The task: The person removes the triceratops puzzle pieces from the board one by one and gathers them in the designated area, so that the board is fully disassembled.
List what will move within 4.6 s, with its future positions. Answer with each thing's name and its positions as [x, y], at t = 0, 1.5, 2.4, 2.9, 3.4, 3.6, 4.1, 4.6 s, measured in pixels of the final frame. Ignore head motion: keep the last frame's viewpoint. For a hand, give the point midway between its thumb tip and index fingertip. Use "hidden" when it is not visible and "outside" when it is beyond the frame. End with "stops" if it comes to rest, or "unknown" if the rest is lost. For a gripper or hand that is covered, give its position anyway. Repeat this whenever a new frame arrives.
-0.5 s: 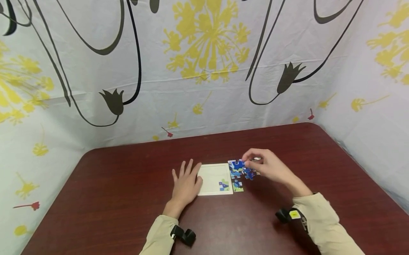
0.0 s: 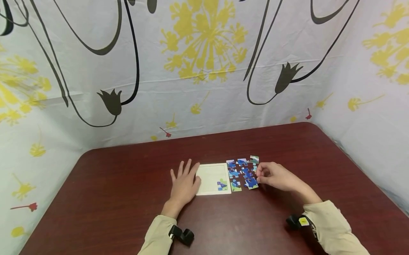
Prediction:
blue and green corner puzzle piece: [222, 185] [221, 185] [221, 185] [218, 183] [234, 172] [244, 170] [261, 173] [265, 180]
right hand: [262, 179] [226, 183] [228, 185] [224, 181] [239, 170] [248, 168] [267, 170] [271, 175]

